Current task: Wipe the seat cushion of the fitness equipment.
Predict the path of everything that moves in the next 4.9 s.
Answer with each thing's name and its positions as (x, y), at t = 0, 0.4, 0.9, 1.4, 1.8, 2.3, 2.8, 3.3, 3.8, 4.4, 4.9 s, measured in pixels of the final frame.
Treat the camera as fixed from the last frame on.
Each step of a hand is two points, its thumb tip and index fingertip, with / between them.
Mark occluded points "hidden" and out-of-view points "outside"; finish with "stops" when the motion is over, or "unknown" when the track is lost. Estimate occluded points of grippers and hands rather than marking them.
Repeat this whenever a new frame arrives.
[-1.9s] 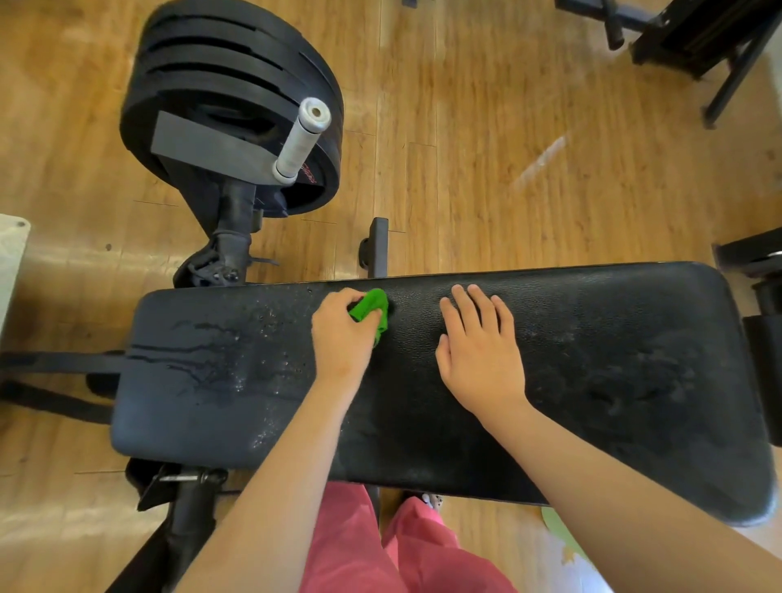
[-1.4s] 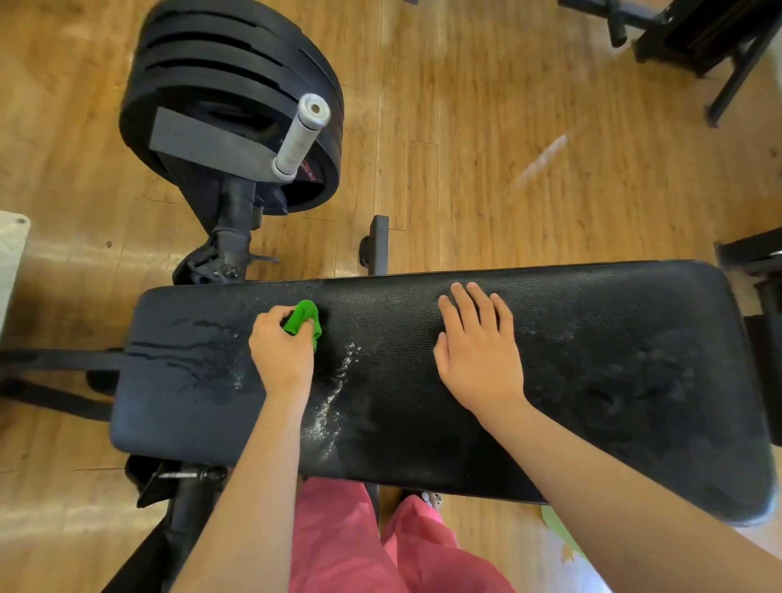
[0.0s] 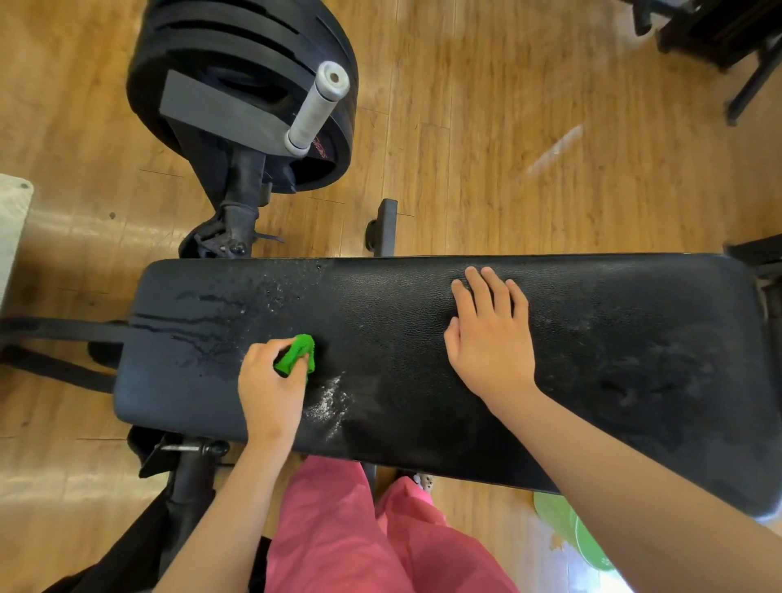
small green cleaning cloth: (297, 353) (325, 381) (364, 397) (274, 416) (344, 419) (344, 412) (297, 379) (296, 445) (321, 400) (321, 400) (336, 422)
left hand: (303, 359)/(299, 343) (331, 385)/(327, 367) (372, 398)/(368, 383) (279, 418)/(269, 410) (348, 423)/(344, 405) (348, 415)/(344, 396) (305, 379)/(290, 363) (297, 442)/(293, 433) (323, 392)/(319, 384) (322, 397)/(320, 387) (334, 423)/(333, 413)

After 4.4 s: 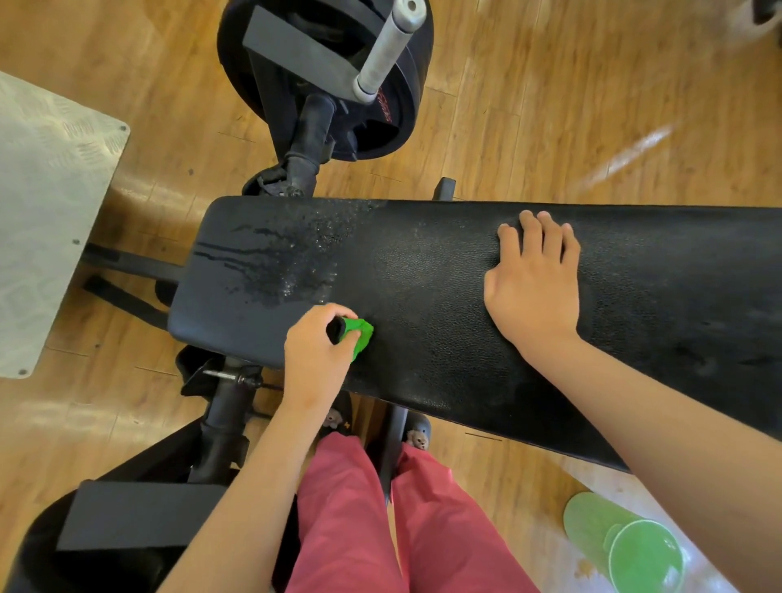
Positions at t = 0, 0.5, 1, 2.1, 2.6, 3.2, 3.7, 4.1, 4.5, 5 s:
small green cleaning cloth: (356, 334) (367, 357) (388, 302) (466, 229) (425, 322) (299, 348) (383, 358) (316, 325) (278, 328) (325, 335)
left hand: (356, 332)/(357, 320) (365, 359)/(366, 347) (387, 302)/(384, 293) (465, 232)/(464, 222) (428, 326)/(418, 317) (303, 345)/(288, 346) (383, 362)/(371, 357) (325, 326)/(312, 323) (281, 333)/(269, 327) (332, 339)/(319, 335)
right hand: (504, 264)/(515, 232) (499, 262)/(513, 232) (499, 267)/(514, 232) (498, 266)/(513, 228) (492, 254)/(511, 229) stops

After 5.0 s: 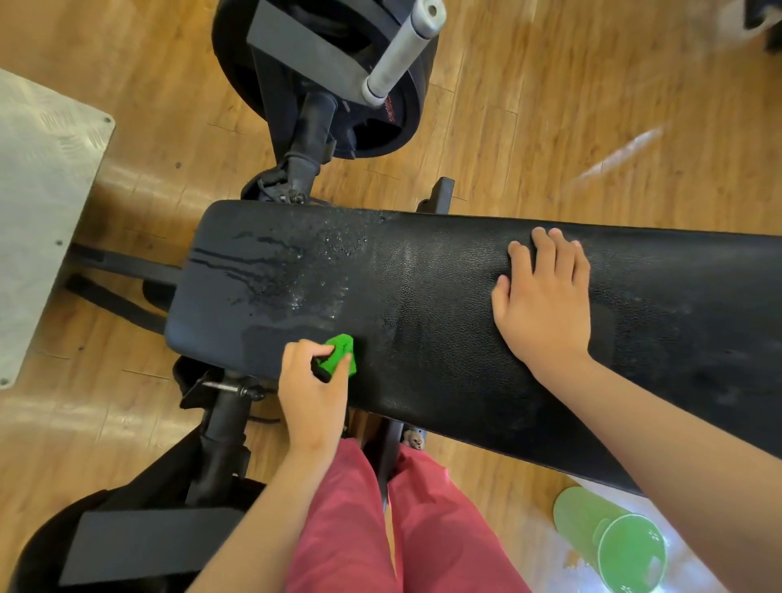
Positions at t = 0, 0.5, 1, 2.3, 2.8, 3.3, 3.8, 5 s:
small green cleaning cloth: (338, 353) (288, 307) (302, 283) (358, 259) (362, 226) (304, 201) (343, 194) (298, 200)
left hand: (345, 357)/(332, 354) (290, 310)/(278, 305) (306, 286)/(294, 280) (364, 257)/(353, 256) (367, 224)/(356, 224) (306, 197)/(296, 194) (347, 195)/(341, 187) (302, 200)/(297, 191)
right hand: (510, 275)/(526, 246) (510, 274)/(527, 245) (510, 275)/(527, 246) (433, 236)/(446, 224) (433, 236)/(448, 220) (434, 237)/(447, 222) (433, 238)/(444, 225) (418, 234)/(448, 224)

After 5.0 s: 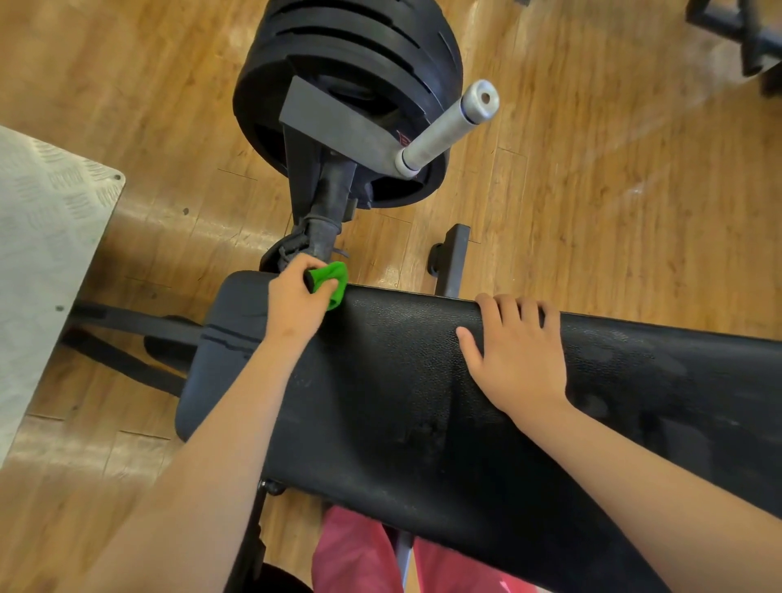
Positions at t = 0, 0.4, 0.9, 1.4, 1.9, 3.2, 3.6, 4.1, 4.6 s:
small green cleaning cloth: (329, 281) (273, 295) (295, 322) (325, 362) (282, 370) (237, 446) (241, 472) (189, 452) (161, 430)
left hand: (333, 281)/(328, 271) (276, 296)/(265, 291) (298, 324)/(288, 317) (330, 369)/(323, 354) (286, 376)/(278, 364) (247, 449)/(234, 445) (248, 469)/(237, 463) (192, 447)/(178, 455) (163, 428)/(152, 428)
right hand: (466, 326)/(494, 309) (466, 325)/(493, 310) (466, 326)/(494, 311) (466, 325)/(492, 310) (466, 325)/(491, 309) (345, 406)/(352, 373) stops

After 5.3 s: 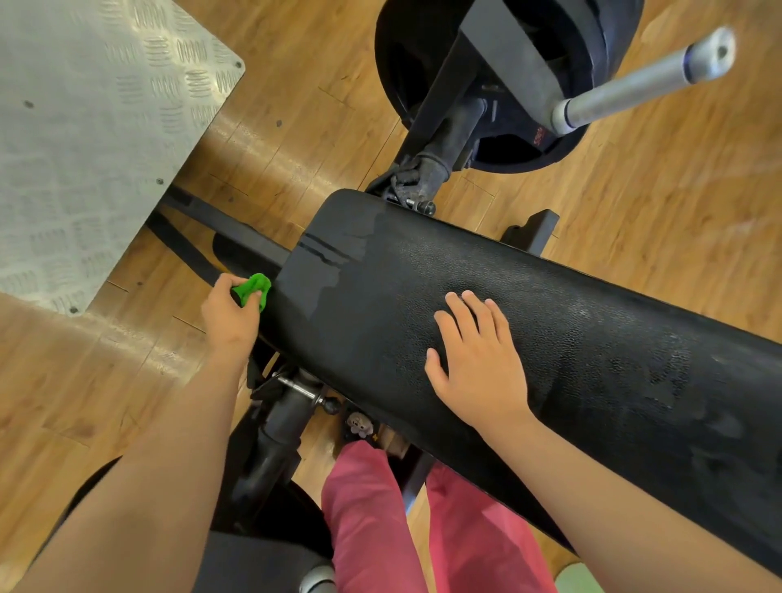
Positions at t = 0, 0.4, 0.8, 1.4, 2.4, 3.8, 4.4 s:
small green cleaning cloth: (253, 289) (307, 306) (269, 272) (284, 246) (319, 233) (404, 198) (319, 188)
left hand: (257, 293)/(250, 290) (311, 309)/(307, 296) (272, 274)/(267, 269) (287, 248)/(281, 245) (327, 235)/(318, 228) (407, 202)/(401, 194) (326, 190)/(315, 190)

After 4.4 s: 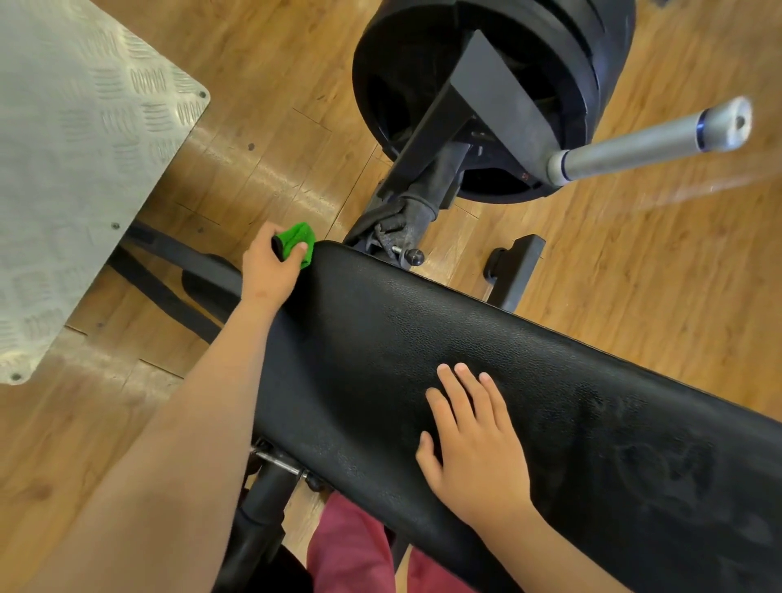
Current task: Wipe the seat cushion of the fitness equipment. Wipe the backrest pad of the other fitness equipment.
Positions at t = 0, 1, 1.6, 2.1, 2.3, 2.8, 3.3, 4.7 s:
small green cleaning cloth: (296, 242) (240, 419) (413, 487) outside outside outside outside outside
left hand: (303, 244)/(292, 244) (249, 420)/(232, 422) (421, 490)/(410, 492) outside outside outside outside outside
right hand: (429, 433)/(435, 393) (458, 475)/(460, 427) outside outside outside outside outside outside

